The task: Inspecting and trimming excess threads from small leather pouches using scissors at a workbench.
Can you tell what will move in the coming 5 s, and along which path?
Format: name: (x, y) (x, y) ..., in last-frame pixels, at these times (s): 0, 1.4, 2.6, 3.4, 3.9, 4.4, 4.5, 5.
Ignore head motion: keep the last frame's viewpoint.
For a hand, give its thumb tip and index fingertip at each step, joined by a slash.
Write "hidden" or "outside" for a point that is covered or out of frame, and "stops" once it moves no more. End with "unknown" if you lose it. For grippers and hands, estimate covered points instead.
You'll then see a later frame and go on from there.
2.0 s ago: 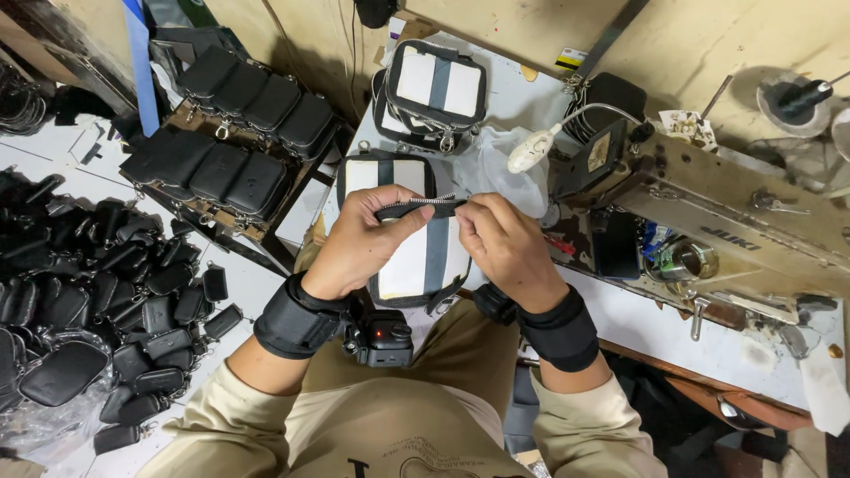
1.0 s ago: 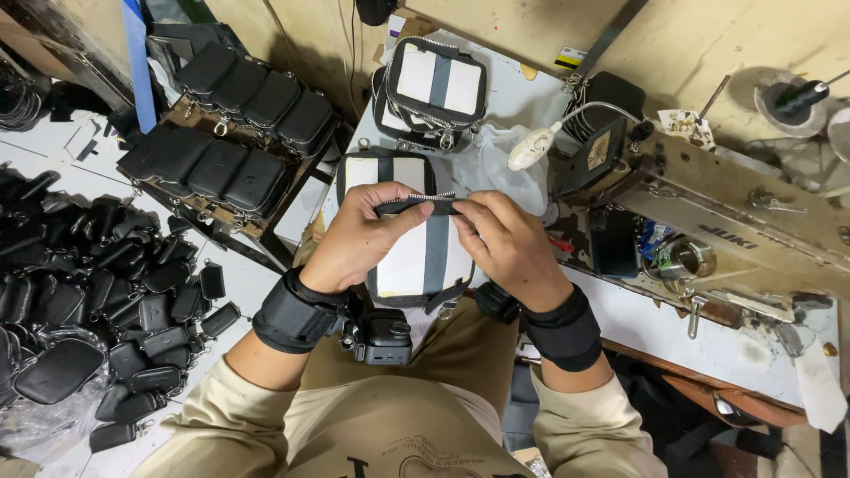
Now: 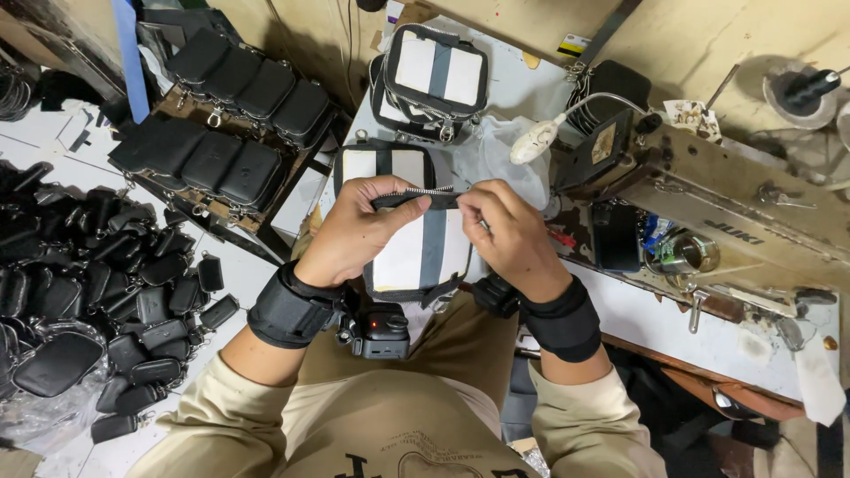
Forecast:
white pouch with black zipper edging and grey stripe: (418, 242) (438, 183) (427, 172) (427, 173) (420, 176) stops
left hand: (423, 201)/(426, 197) (410, 220)/(418, 203) (420, 205)/(425, 198) (419, 204)/(425, 204) (415, 203)/(413, 218) stops
right hand: (466, 206)/(461, 198) (506, 165)/(506, 143) (426, 239)/(424, 229) (433, 233)/(428, 220) (434, 228)/(428, 227) (433, 228)/(430, 224) (435, 227)/(432, 223) (429, 227)/(425, 223)

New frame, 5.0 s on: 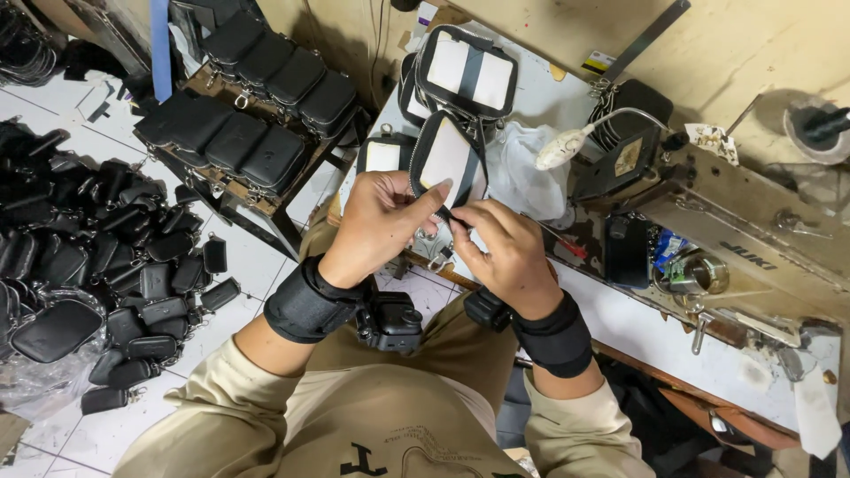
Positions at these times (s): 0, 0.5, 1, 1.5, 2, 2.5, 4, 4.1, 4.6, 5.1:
white pouch with black zipper edging and grey stripe: (449, 165) (447, 165) (451, 164) (448, 172) (439, 162) (434, 161) (427, 155) (429, 156) (440, 160) (494, 165)
scissors with reddish-brown handles: hidden hidden hidden (525, 237) (519, 247) (521, 256) (537, 251) (532, 256) (522, 257) (532, 264)
left hand: (442, 191)/(436, 211) (441, 192)/(437, 206) (438, 190)/(435, 201) (436, 183)/(434, 192) (421, 175)/(426, 185) (420, 171)/(424, 182) (416, 168)/(419, 175) (415, 164)/(420, 173) (415, 164)/(418, 173) (433, 186)/(442, 192)
right hand: (453, 218)/(449, 213) (453, 215)/(452, 215) (463, 213)/(460, 211) (503, 207)/(507, 199) (519, 270)/(533, 247) (523, 284)/(526, 248) (531, 279)/(545, 245) (529, 283)/(537, 248) (524, 277)/(525, 247) (523, 225)/(582, 166)

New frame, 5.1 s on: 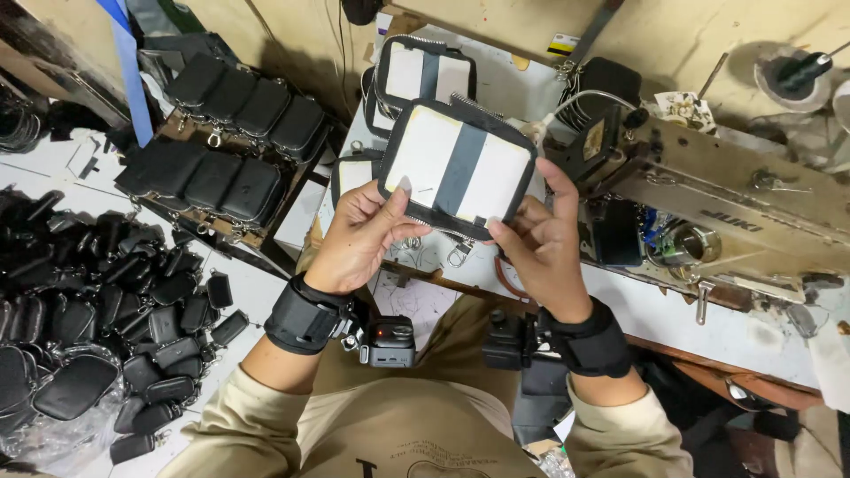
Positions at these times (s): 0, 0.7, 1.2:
white pouch with black zipper edging and grey stripe: (457, 169) (442, 158) (444, 159)
left hand: (401, 196)/(412, 201) (427, 208)/(433, 211) (433, 214)/(396, 239)
right hand: (492, 226)/(542, 160) (449, 241)/(461, 204) (490, 207)/(487, 215)

